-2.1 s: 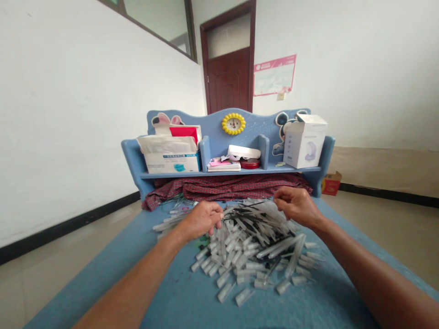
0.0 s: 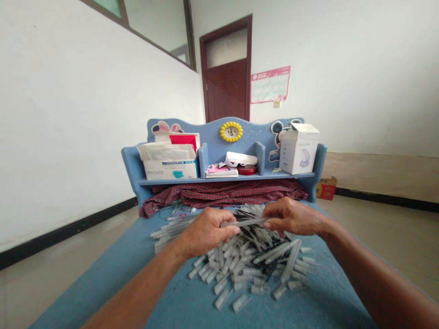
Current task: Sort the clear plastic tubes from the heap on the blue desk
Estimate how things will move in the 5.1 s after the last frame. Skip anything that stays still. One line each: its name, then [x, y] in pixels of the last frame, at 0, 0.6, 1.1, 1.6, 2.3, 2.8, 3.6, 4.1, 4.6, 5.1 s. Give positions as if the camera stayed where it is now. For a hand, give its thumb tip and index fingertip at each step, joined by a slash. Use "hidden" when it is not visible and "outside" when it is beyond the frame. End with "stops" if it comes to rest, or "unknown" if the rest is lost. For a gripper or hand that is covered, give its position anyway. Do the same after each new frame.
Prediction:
clear plastic tube: [244, 223] [262, 217] [274, 213] hidden hidden hidden hidden hidden hidden hidden
clear plastic tube: hidden hidden hidden hidden [191, 238] [249, 215] [249, 222] [250, 226] stops

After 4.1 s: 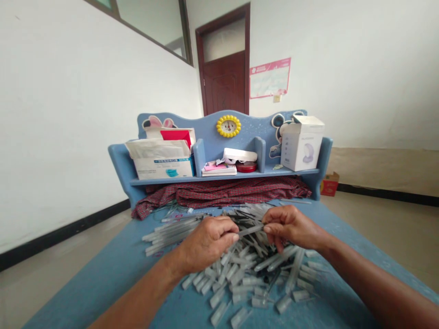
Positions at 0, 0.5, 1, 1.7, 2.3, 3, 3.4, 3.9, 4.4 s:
clear plastic tube: [250, 230] [250, 229] [249, 232] [249, 231] [248, 232] [247, 234] [223, 217] [239, 225] [243, 228]
left hand: [237, 236]/[239, 243] [236, 236]/[237, 242] [234, 239]/[237, 246] [233, 236]/[235, 244] [234, 239]/[236, 245] [236, 241]/[233, 246] [217, 224]/[213, 228] [231, 233]/[229, 237] [235, 237]/[238, 237]
right hand: [262, 230]/[268, 236] [262, 228]/[275, 243] [261, 227]/[268, 237] [260, 222]/[266, 235] [259, 230]/[261, 231] [266, 232]/[272, 232] [279, 204]/[286, 209] [269, 218]/[275, 224] [264, 230]/[268, 237]

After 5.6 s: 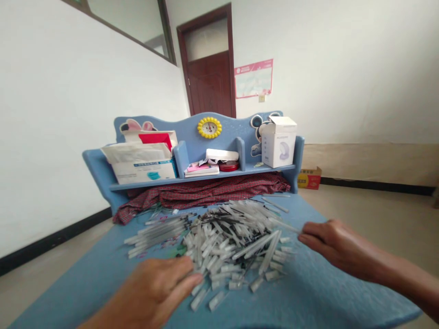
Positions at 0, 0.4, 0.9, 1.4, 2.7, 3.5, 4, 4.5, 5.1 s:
clear plastic tube: [285, 226] [239, 212] hidden hidden hidden hidden hidden hidden hidden
clear plastic tube: hidden hidden hidden [169, 238] [236, 233] [235, 226] stops
left hand: [195, 277]/[185, 290] [238, 260]/[232, 251] [166, 234]/[167, 238] [166, 241]/[169, 244] [230, 239]/[228, 246] [227, 232]/[226, 236] [229, 232]/[228, 236] stops
right hand: [302, 239]/[314, 254] [243, 208]/[252, 210] [256, 208]/[264, 218] [258, 210]/[266, 220] [241, 232]/[253, 237] [241, 220]/[248, 231] [241, 221]/[249, 236] [242, 224]/[249, 238] [241, 226]/[247, 233]

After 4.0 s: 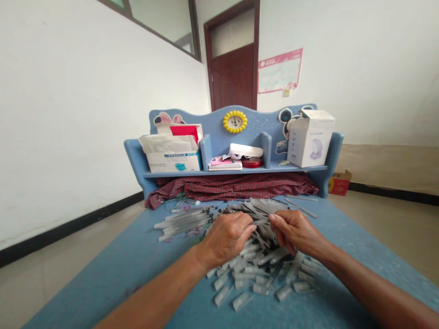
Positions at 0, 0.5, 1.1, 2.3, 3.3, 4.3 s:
clear plastic tube: [261, 223] [262, 223] [262, 224] [261, 224] [237, 208] [241, 217]
left hand: [254, 228]/[252, 231] [255, 228]/[254, 232] [254, 229]/[254, 232] [253, 229]/[252, 234] [230, 212]/[230, 219] [236, 221]/[233, 226]
right hand: [268, 217]/[275, 234] [269, 222]/[275, 237] [268, 223]/[273, 232] [271, 219]/[274, 220] [290, 201]/[294, 197] [272, 241]/[267, 241]

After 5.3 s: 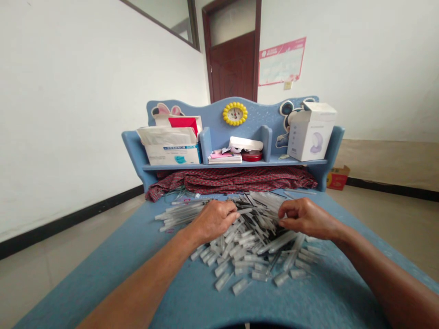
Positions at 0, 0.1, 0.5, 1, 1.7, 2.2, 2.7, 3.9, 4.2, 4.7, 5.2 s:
clear plastic tube: [244, 211] [246, 214] [260, 233] [257, 219] [264, 217] [259, 266] [290, 202] hidden hidden hidden hidden
clear plastic tube: hidden hidden hidden hidden hidden hidden hidden hidden [194, 214] [257, 201] [255, 208]
left hand: [237, 215]/[234, 220] [240, 217]/[237, 222] [257, 237]/[251, 240] [250, 226]/[247, 228] [255, 223]/[249, 228] [240, 277]/[228, 289] [211, 262]/[207, 270] [186, 225]/[190, 227] [192, 220]/[194, 223] [246, 210]/[247, 210] [246, 213]/[245, 216]
right hand: [281, 223]/[282, 225] [279, 217]/[283, 223] [267, 234]/[271, 239] [273, 222]/[276, 229] [281, 222]/[288, 231] [288, 273]/[304, 282] [304, 211]/[316, 224] [269, 207]/[278, 218] [265, 205]/[273, 217] [265, 194]/[272, 209] [266, 203]/[269, 211]

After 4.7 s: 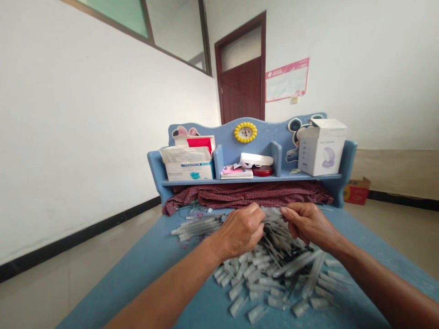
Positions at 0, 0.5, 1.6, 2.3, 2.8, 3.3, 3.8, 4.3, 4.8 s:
clear plastic tube: [272, 218] [270, 224] [272, 226] [270, 225] [271, 226] [270, 226] [271, 229] [258, 220] [240, 215]
left hand: [261, 226]/[261, 226] [261, 229]/[260, 232] [261, 232]/[259, 236] [261, 231]/[258, 235] [262, 233]/[260, 237] [260, 231]/[259, 236] [259, 234]/[258, 237] [249, 225]/[248, 230] [234, 217]/[233, 223]
right hand: [280, 210]/[288, 226] [281, 219]/[285, 228] [281, 225]/[282, 226] [279, 223]/[280, 224] [280, 219]/[284, 232] [280, 223]/[286, 230] [283, 230]/[283, 227] [290, 220]/[291, 224] [296, 214]/[296, 219]

